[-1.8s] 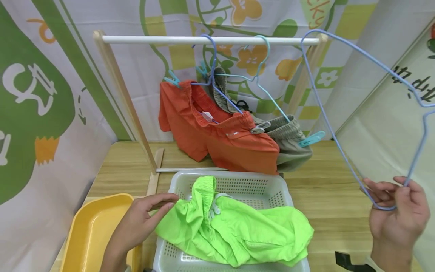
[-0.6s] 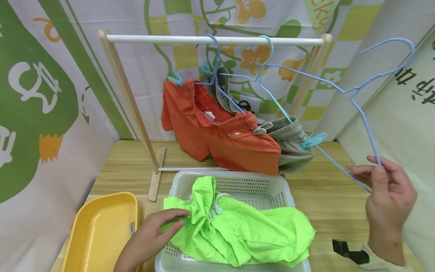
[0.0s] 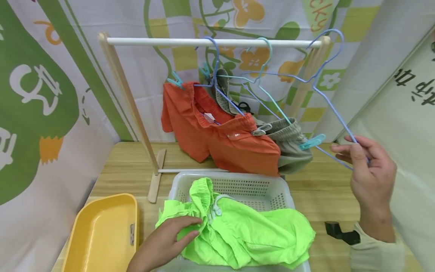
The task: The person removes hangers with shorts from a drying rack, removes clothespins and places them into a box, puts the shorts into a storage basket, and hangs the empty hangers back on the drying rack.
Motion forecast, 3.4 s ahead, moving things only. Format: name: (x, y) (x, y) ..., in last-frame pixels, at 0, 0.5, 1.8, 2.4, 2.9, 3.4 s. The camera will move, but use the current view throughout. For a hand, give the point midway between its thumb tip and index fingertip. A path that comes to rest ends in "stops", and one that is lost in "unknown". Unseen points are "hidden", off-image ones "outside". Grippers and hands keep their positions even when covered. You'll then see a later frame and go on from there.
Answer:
blue wire hanger: (306, 98) (298, 94) (288, 100) stops
right hand: (351, 141) (342, 133) (332, 150) (315, 151) (303, 160) (302, 153)

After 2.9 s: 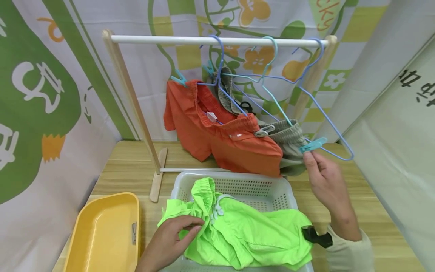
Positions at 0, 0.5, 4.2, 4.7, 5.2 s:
gray shorts: (289, 144) (291, 145) hidden hidden (339, 174)
mint green wire hanger: (262, 88) (261, 89) hidden hidden (369, 121)
turquoise clothespin: (209, 70) (209, 70) hidden hidden (251, 103)
left hand: (207, 224) (207, 223) (186, 216) (209, 231) (211, 231)

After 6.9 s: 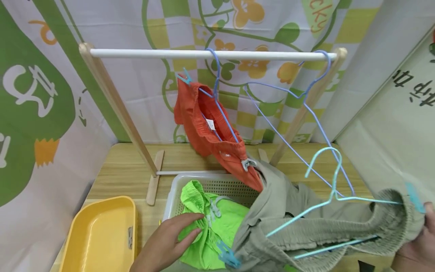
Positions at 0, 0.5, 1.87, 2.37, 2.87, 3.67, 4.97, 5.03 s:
gray shorts: (316, 223) (288, 217) (252, 211) (221, 212) (222, 215) (235, 219) (236, 224) (236, 224)
mint green wire hanger: (332, 208) (280, 190) (251, 172) (216, 173) (217, 173) (233, 186) (236, 199) (236, 199)
turquoise clothespin: (228, 255) (188, 219) (150, 190) (116, 191) (114, 193) (143, 203) (153, 213) (153, 213)
turquoise clothespin: (415, 198) (374, 190) hidden (309, 189) (303, 185) (305, 193) (304, 208) (304, 208)
left hand: (206, 222) (199, 214) (165, 198) (131, 197) (131, 201) (157, 211) stops
right hand: (416, 203) (381, 200) unknown

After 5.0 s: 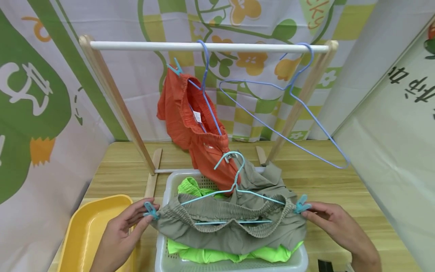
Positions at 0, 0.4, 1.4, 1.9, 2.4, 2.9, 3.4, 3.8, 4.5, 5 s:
gray shorts: (235, 221) (235, 221) (235, 222) (235, 222) (235, 222) (235, 222) (249, 207) (238, 202) (228, 207) (227, 207)
turquoise clothespin: (151, 211) (151, 215) (130, 205) (119, 223) (123, 225) (126, 228) (130, 231) stops
left hand: (157, 207) (155, 211) (132, 201) (131, 217) (135, 217) (180, 208) (266, 230) (308, 210) stops

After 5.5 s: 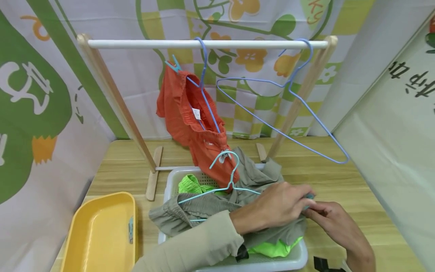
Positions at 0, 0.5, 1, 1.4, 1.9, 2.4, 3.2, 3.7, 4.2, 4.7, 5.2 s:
gray shorts: (228, 204) (224, 203) (245, 218) (234, 218) (233, 217) (233, 217) (234, 218) (236, 218) (239, 219) (237, 218) (234, 215)
mint green wire hanger: (230, 191) (230, 191) (232, 189) (230, 194) (230, 194) (230, 194) (231, 194) (235, 194) (233, 196) (230, 200) (223, 201)
turquoise clothespin: (309, 198) (293, 207) (230, 206) (156, 196) (116, 220) (117, 226) (120, 238) stops
left hand: (316, 198) (305, 207) (241, 204) (165, 196) (127, 215) (127, 222) (173, 207) (178, 206) (183, 206) (176, 208) (166, 211)
right hand: (302, 207) (301, 205) (300, 205) (300, 205) (301, 205) (300, 205) (300, 205) (303, 205) (311, 204) stops

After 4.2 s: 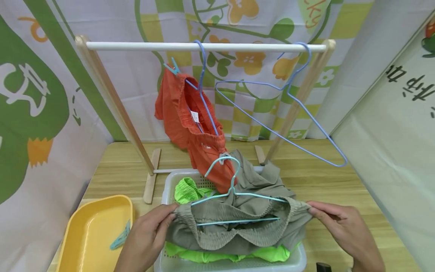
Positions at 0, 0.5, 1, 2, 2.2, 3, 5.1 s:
gray shorts: (238, 222) (235, 222) (233, 218) (236, 212) (237, 215) (240, 214) (248, 212)
mint green wire hanger: (232, 199) (229, 203) (221, 204) (218, 195) (222, 198) (221, 194) (238, 185)
left hand: (181, 210) (174, 211) (164, 214) (164, 209) (167, 209) (167, 206) (189, 205)
right hand: (311, 207) (313, 207) (313, 206) (310, 203) (306, 201) (310, 198) unknown

